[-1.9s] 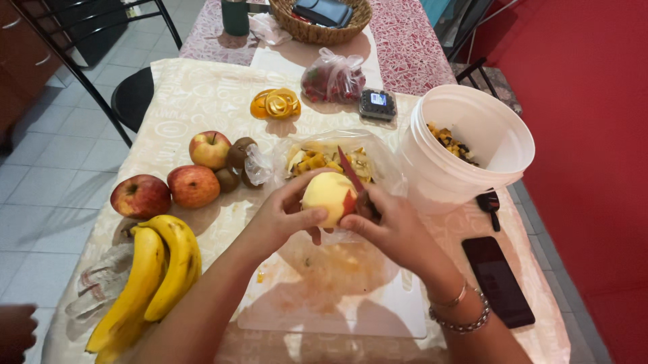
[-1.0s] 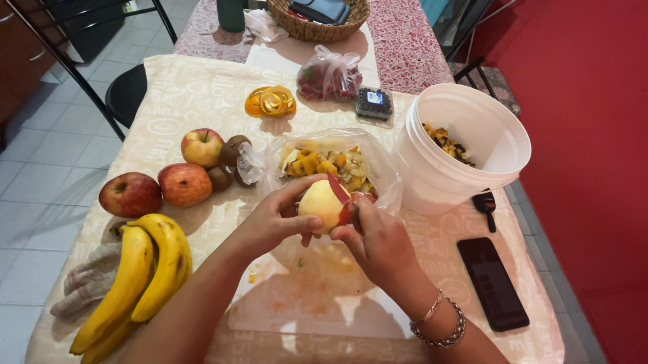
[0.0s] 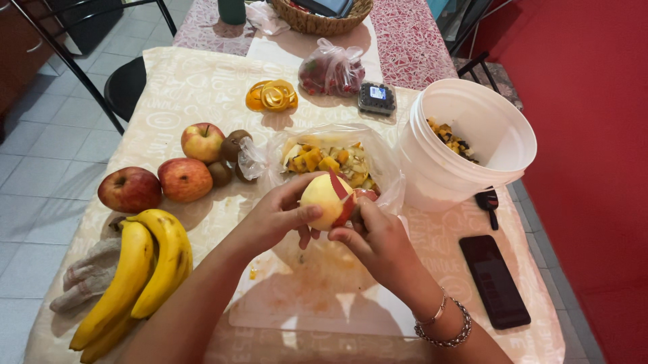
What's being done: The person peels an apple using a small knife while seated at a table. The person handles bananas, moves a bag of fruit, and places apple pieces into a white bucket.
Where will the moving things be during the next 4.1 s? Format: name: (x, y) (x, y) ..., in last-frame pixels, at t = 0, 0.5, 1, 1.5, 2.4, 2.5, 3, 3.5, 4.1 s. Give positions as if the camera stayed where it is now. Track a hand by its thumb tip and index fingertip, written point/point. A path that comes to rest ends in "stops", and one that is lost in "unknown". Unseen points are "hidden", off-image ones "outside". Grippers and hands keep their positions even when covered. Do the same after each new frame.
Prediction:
peeled apple: (327, 201) (326, 203) (325, 203) (324, 204) (328, 201) (328, 200) (330, 201) (330, 200) (317, 191)
small paring knife: (345, 197) (345, 198) (343, 201) (343, 205) (352, 195) (351, 196) (344, 210) (345, 212) (360, 183)
left hand: (320, 210)/(331, 173) (320, 207)/(333, 174) (321, 202)/(334, 179) (323, 198)/(330, 181) (327, 234)/(334, 167) (327, 233)/(334, 167) (328, 221)/(336, 167) (328, 212)/(333, 173) (315, 195)/(317, 164)
right hand: (326, 234)/(357, 228) (332, 227)/(350, 225) (335, 225)/(359, 226) (340, 218)/(353, 231) (336, 232)/(365, 227) (336, 231)/(365, 227) (342, 229)/(367, 231) (342, 229)/(367, 226) (351, 199)/(358, 206)

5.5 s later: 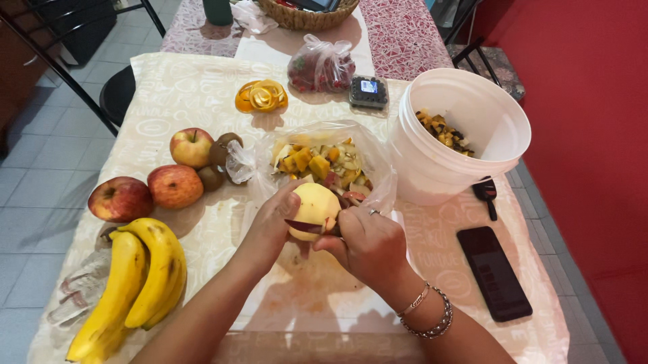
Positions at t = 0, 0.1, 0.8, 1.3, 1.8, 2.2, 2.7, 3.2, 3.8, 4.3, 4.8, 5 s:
peeled apple: (313, 210) (313, 208) (297, 191) (310, 199) (308, 193) (293, 185) (297, 192) (296, 191) (296, 189) (285, 176) (274, 175) (277, 177)
small paring knife: (320, 230) (324, 222) (321, 183) (329, 192) (319, 204) (344, 180) (319, 176) (316, 180) (311, 193) (314, 181) (328, 197) (329, 199)
left hand: (296, 192)/(317, 186) (299, 192)/(318, 183) (286, 187)/(299, 167) (296, 193)/(316, 172) (291, 191)/(311, 169) (282, 183)/(298, 164) (279, 181)/(300, 158) (278, 180)/(302, 162) (277, 178)/(303, 165) (266, 174)/(281, 145) (260, 176)/(271, 146) (263, 179)/(275, 148)
right hand: (314, 246)/(347, 232) (318, 242)/(344, 231) (303, 218)/(334, 203) (313, 230)/(345, 217) (316, 219)/(340, 215) (359, 159)/(354, 224) (300, 225)/(336, 202) (300, 224)/(335, 202) (303, 220)/(336, 204) (322, 179)/(335, 223) (341, 203)/(363, 226) (337, 208)/(362, 227)

